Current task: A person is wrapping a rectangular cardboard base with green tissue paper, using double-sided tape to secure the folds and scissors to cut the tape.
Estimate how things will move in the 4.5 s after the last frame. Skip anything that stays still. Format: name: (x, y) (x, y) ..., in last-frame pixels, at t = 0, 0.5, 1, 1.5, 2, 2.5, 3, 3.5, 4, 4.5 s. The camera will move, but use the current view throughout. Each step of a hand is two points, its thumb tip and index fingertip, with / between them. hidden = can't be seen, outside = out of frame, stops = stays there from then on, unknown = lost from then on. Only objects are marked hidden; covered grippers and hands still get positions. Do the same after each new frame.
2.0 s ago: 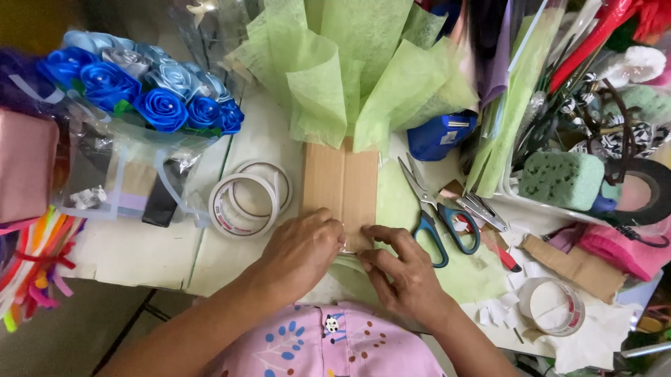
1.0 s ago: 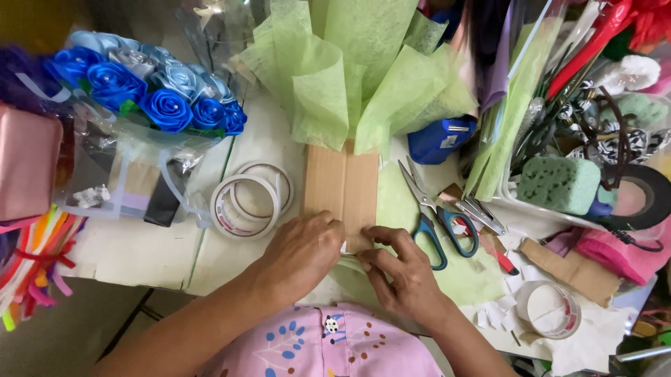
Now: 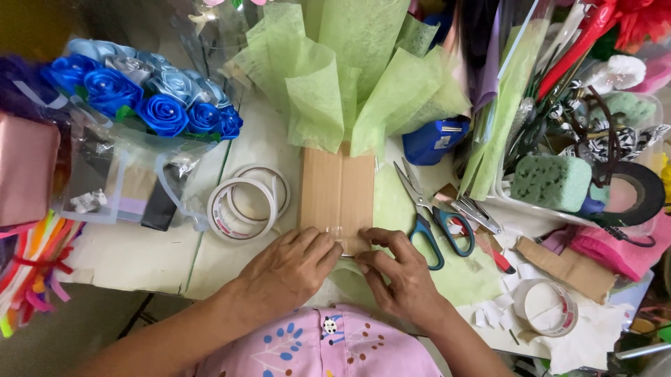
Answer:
left hand: (322, 252)/(334, 247) (324, 246)/(336, 247) (327, 249)/(338, 245) (323, 252)/(338, 250) (324, 238)/(331, 246) (334, 236)/(340, 240) (327, 238)/(328, 249) (349, 262)/(342, 265) (328, 299)/(320, 261) (325, 263)/(315, 261)
right hand: (369, 261)/(360, 260) (368, 260)/(361, 261) (369, 260)/(361, 261) (368, 260)/(360, 261) (369, 260)/(361, 261) (370, 261)/(361, 262) (368, 260)/(360, 262) (360, 292)/(354, 264) (487, 246)/(483, 263) (347, 273)/(347, 256)

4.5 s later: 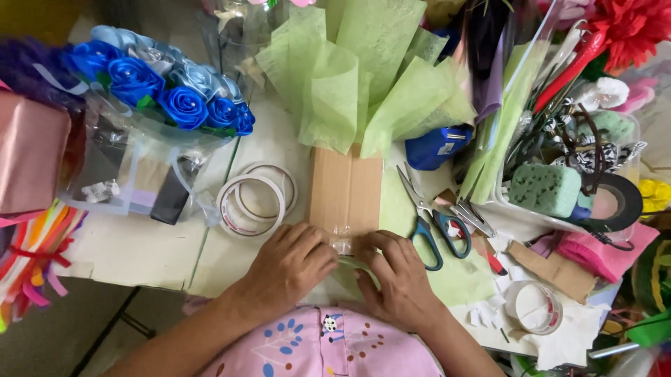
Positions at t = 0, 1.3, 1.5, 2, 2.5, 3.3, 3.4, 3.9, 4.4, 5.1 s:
cardboard base with green tissue paper: (347, 172) (347, 166) (347, 165) (346, 164) (348, 168) (352, 169) (353, 169) (354, 175) (378, 202) (386, 177)
left hand: (337, 259)/(329, 257) (332, 240)/(317, 240) (331, 240)/(317, 240) (327, 241)/(312, 232) (324, 243)/(313, 229) (338, 241)/(332, 217) (338, 235)/(327, 200) (340, 248)/(322, 192) (350, 277)/(316, 192) (353, 140)/(334, 104)
right hand: (359, 269)/(360, 252) (363, 240)/(376, 235) (353, 259)/(354, 245) (346, 262)/(340, 240) (399, 249)/(388, 233) (387, 254)/(383, 248) (396, 251)/(388, 223) (395, 236)/(386, 216) (401, 264)/(428, 212) (391, 232)/(407, 172)

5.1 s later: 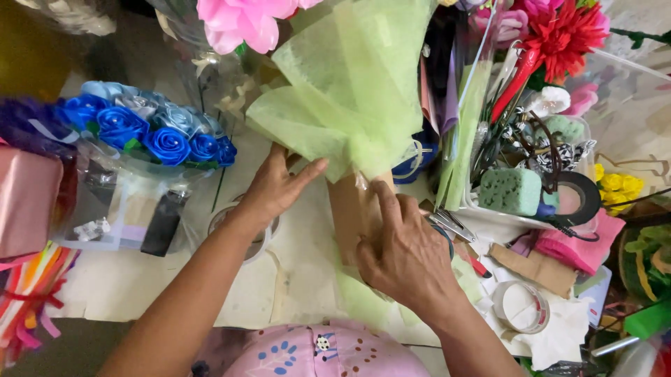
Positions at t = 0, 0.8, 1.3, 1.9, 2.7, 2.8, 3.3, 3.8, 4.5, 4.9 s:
cardboard base with green tissue paper: (360, 192) (348, 189) (360, 185) (343, 185) (346, 192) stops
left hand: (323, 161)/(306, 130) (354, 215)/(284, 163) (385, 247)/(379, 203) (352, 242)/(355, 208) (363, 309)/(362, 266) (362, 298)/(359, 266) (353, 277)/(360, 271) (359, 278)/(360, 270) (288, 236)/(262, 204) (284, 238)/(272, 197)
right hand: (366, 242)/(376, 185) (360, 209)/(372, 177) (374, 163)/(392, 134) (419, 219)/(421, 180) (381, 265)/(384, 263) (381, 266)/(383, 264) (387, 285)/(377, 283) (382, 285)/(375, 280) (386, 290)/(377, 271) (426, 263)/(426, 252)

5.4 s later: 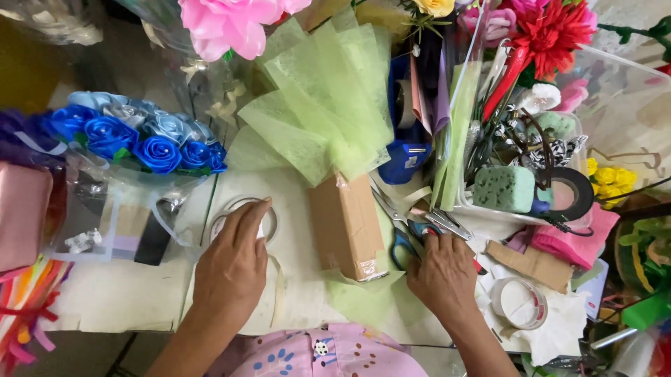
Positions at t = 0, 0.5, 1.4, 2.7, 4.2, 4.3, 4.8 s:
blue-handled scissors: (404, 224) (416, 230) (447, 246) (381, 266) (372, 273) stops
white double-sided tape roll: (237, 235) (287, 257) (293, 256) (293, 274) (301, 284) stops
left hand: (258, 241)/(268, 202) (298, 266)/(288, 217) (301, 262)/(302, 216) (300, 284)/(291, 219) (310, 299)/(303, 224) stops
right hand: (414, 258)/(430, 243) (438, 254)/(446, 241) (469, 271)/(477, 259) (424, 293)/(431, 271) (411, 294)/(420, 281) stops

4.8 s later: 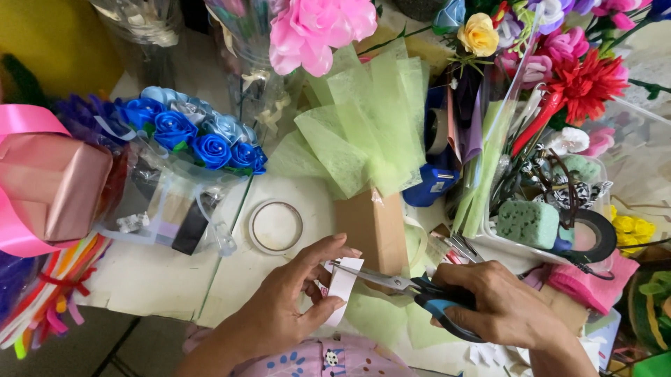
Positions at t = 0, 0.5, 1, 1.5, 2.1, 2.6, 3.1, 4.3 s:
blue-handled scissors: (409, 285) (405, 290) (391, 286) (391, 284) (390, 273) stops
white double-sided tape roll: (337, 288) (331, 288) (321, 271) (321, 272) (321, 268) (320, 280) (316, 275) (310, 269)
left hand: (339, 307)/(342, 233) (339, 296)/(340, 227) (330, 286)/(327, 221) (329, 278)/(329, 219) (327, 276)/(320, 210) (313, 279)/(320, 216) (309, 265)/(314, 205) (310, 270)/(312, 209)
right hand: (438, 311)/(442, 306) (427, 317)/(439, 308) (422, 308)/(434, 300) (424, 305)/(432, 295) (421, 292)/(425, 272) (409, 304)/(419, 269) (410, 303)/(423, 265) (407, 312)/(417, 282)

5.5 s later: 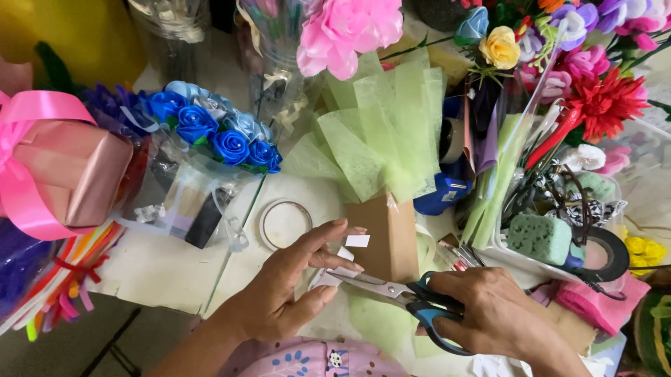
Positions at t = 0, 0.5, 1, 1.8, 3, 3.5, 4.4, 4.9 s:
blue-handled scissors: (403, 292) (399, 283) (400, 274) (409, 271) (434, 256) stops
white double-sided tape roll: (323, 285) (325, 280) (326, 266) (333, 245) (292, 218) stops
left hand: (331, 288)/(343, 222) (330, 277)/(343, 220) (328, 265)/(333, 204) (346, 279)/(349, 227) (354, 260)/(339, 195) (419, 313)/(431, 241) (391, 309)/(401, 271) (390, 297)/(399, 287)
right hand: (419, 325)/(444, 310) (418, 311)/(444, 303) (422, 297)/(443, 292) (436, 300)/(437, 276) (468, 286)/(466, 272) (454, 260)/(445, 255) (458, 272)/(460, 283) (433, 284)/(438, 296)

